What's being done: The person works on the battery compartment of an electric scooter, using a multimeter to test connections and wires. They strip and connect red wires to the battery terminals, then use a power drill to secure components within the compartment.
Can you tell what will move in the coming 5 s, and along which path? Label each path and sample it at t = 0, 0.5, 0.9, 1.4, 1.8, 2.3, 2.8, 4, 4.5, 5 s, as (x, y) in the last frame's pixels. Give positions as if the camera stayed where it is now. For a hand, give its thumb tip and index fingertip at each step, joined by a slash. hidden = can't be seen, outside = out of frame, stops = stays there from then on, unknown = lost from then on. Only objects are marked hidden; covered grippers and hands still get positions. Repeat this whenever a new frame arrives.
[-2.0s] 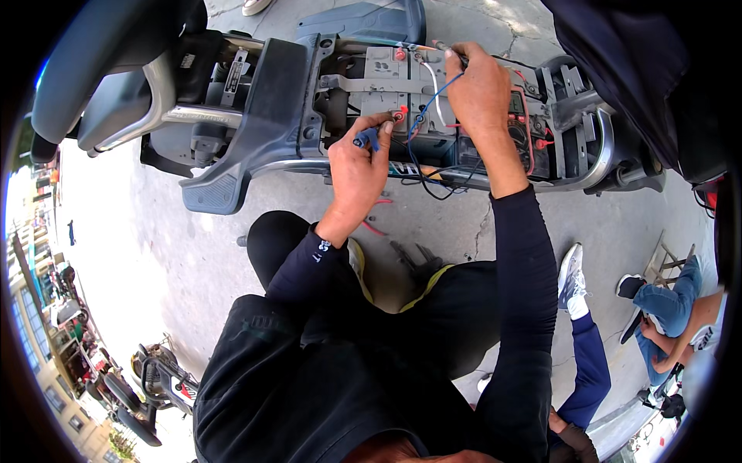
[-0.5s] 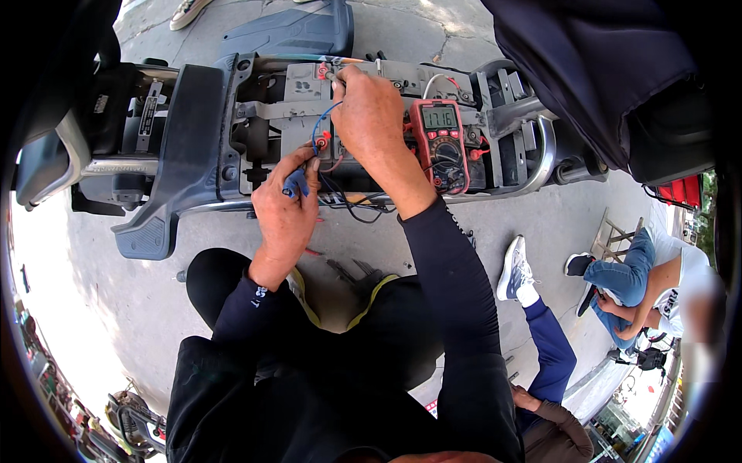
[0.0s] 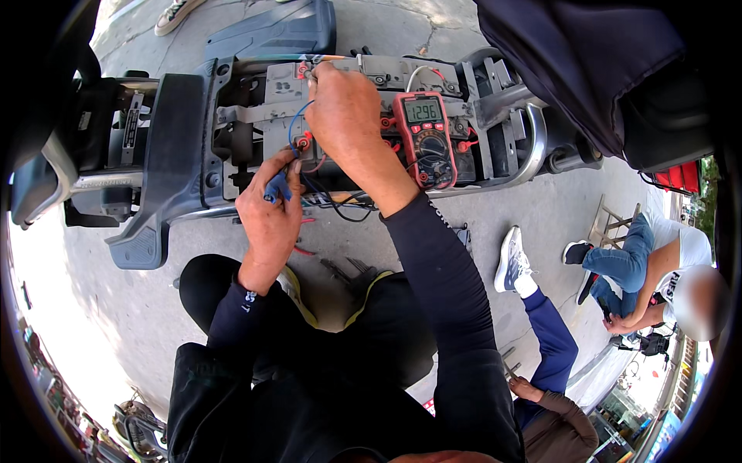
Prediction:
red digital multimeter: (427, 140) (427, 140) (427, 140) (427, 136) (421, 131) (300, 108) (305, 114) stops
red-tipped test probe with blue lead: (310, 74) (308, 75) (341, 47) (484, 106) (438, 120) (314, 75) (471, 161) (471, 160) (472, 168) (476, 167)
black test probe with blue grip: (279, 183) (278, 182) (272, 179) (315, 193) (399, 309) (373, 332) (352, 188) (349, 181) (361, 180) (364, 179)
left hand: (292, 164)/(288, 154) (295, 166)/(290, 155) (291, 157)/(285, 147) (343, 162)/(341, 145) (442, 273)/(454, 260) (418, 300)/(424, 283) (382, 169)/(377, 150) (373, 165)/(371, 153) (379, 165)/(377, 154) (379, 166)/(377, 154)
right hand: (311, 84)/(319, 83) (310, 83)/(320, 82) (343, 90)/(345, 57) (439, 159)/(474, 128) (408, 160)/(447, 124) (276, 150)/(307, 99) (457, 186)/(470, 168) (482, 177)/(486, 169) (479, 180)/(483, 169) (479, 178)/(480, 167)

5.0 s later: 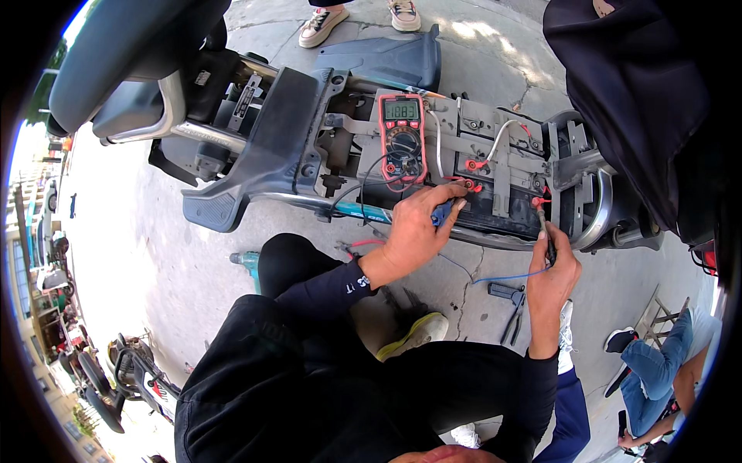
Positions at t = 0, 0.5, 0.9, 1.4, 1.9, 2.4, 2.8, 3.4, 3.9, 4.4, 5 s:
red-tipped test probe with blue lead: (545, 228) (546, 227) (536, 234) (391, 252) stops
black test probe with blue grip: (443, 211) (443, 211) (445, 241) (361, 237) hidden hidden hidden hidden hidden hidden hidden
left hand: (459, 202)/(460, 191) (461, 203)/(462, 192) (462, 231)/(464, 218) (348, 255)/(357, 227) (413, 216)/(425, 207) (437, 197)/(437, 188) (442, 185)/(445, 175) (451, 184)/(455, 165) (461, 189)/(468, 173) (464, 199)/(473, 185) (440, 178)/(447, 159)
right hand: (545, 236)/(548, 225) (545, 236)/(549, 225) (528, 244)/(534, 231) (412, 282)/(401, 262) (380, 340)/(391, 326) (495, 431)/(513, 421) (308, 453)/(309, 446) (224, 335)/(223, 329) (239, 332)/(240, 325) (259, 364)/(258, 361) (302, 414)/(302, 412)

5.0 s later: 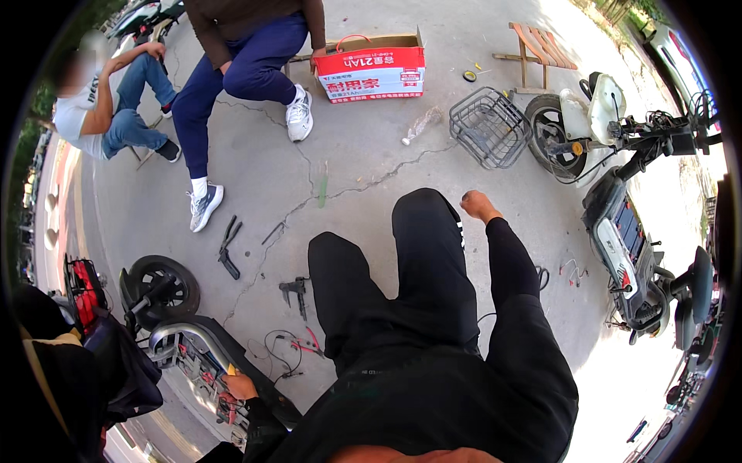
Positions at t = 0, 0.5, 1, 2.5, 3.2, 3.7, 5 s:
red and white cardboard box: (371, 69) (371, 69) (376, 72) (386, 109) (395, 146) (405, 134) (399, 154)
dark lead-acid battery: hidden hidden (337, 70) (349, 101) (362, 122) (373, 112) (360, 122)
left hand: (236, 369)/(228, 376) (239, 378)/(230, 384) (300, 354)/(283, 353) (322, 334)/(315, 336) (322, 199)/(314, 196) (379, 207)/(368, 204) (402, 127)/(393, 104)
right hand: (461, 204)/(464, 202) (400, 120)/(404, 98) (379, 96)/(380, 94) (366, 132)/(371, 131) (375, 168)/(387, 165) (409, 179)/(416, 173) (505, 114)/(508, 117)

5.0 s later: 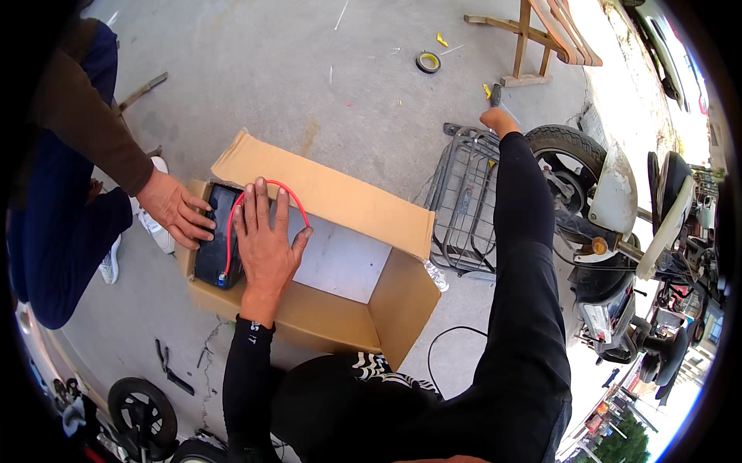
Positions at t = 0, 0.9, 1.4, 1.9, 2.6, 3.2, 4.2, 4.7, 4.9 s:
short red wire: (249, 190) (249, 190) (230, 215) (236, 223) (238, 219) (239, 207) (228, 251) (282, 224) (305, 214)
black-handled screwdriver: (495, 97) (346, 56) (145, 335) (156, 362) (166, 379) hidden (182, 378) stops
left hand: (302, 232)/(274, 193) (302, 226)/(269, 193) (192, 262)/(192, 245) (212, 263)/(212, 253) (217, 263)/(214, 252) (215, 272)/(201, 252) (204, 279)/(187, 269) (208, 269)/(193, 262) (222, 274)/(204, 260)
right hand: (467, 109)/(470, 111) (382, 91)/(373, 68) (166, 272)/(142, 221) (159, 283)/(152, 252) (167, 297)/(150, 284) (119, 324)/(145, 314) (172, 313)/(163, 297) (180, 297)/(163, 283) (177, 309)/(160, 306)

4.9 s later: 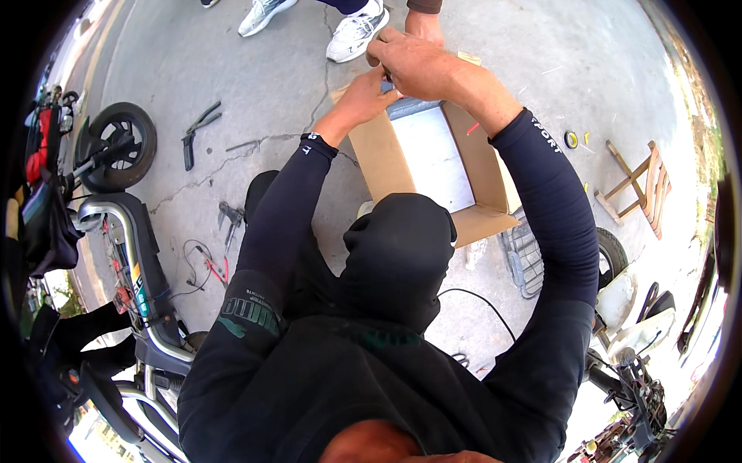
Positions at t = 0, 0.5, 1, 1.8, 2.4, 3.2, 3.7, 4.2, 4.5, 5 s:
short red wire: (472, 128) (402, 95) (408, 94) (439, 88) (463, 84) (304, 35) (166, 218) (126, 212) (127, 242) (122, 264)
black-handled screwdriver: (386, 76) (386, 76) (397, 70) (391, 81) (457, 144) hidden hidden hidden hidden hidden
left hand: (401, 95)/(395, 79) (392, 100)/(391, 88) (395, 103)/(392, 92) (395, 97)/(394, 89) (401, 88)/(398, 84) (279, 151)/(279, 137) (119, 224)/(122, 213) (102, 239)/(107, 226) (102, 266)/(106, 251) (99, 301)/(105, 291)
right hand: (387, 64)/(383, 50) (406, 66)/(396, 51) (390, 57)/(395, 49) (421, 91)/(412, 80) (466, 154)/(473, 143) (292, 49)/(287, 54) (160, 235)/(165, 230) (123, 236)/(122, 231) (127, 261)/(125, 256) (131, 289)/(126, 287)

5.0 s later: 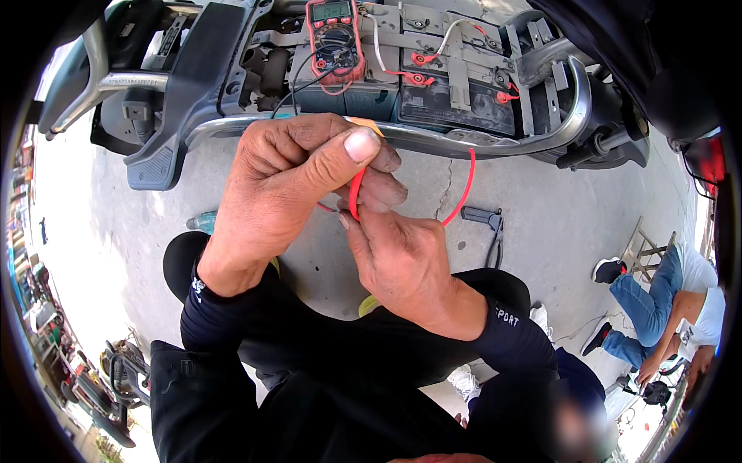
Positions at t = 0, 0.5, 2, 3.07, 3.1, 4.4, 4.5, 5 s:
short red wire: (406, 231) (429, 253) (460, 227) (493, 205) (496, 205) (469, 170) (456, 162) (458, 151)
left hand: (357, 128)/(377, 156) (371, 119)/(397, 139) (480, 153)/(477, 174) (445, 88)/(461, 92) (450, 92)/(464, 96) (431, 74)/(423, 68) (428, 67)/(425, 58) (415, 56)/(410, 54)
right hand: (343, 230)/(354, 220) (358, 231)/(372, 229) (435, 225)/(439, 220) (569, 161)/(537, 142) (574, 160)/(543, 141) (543, 141)/(543, 146) (539, 133)/(546, 133) (522, 126)/(527, 101)

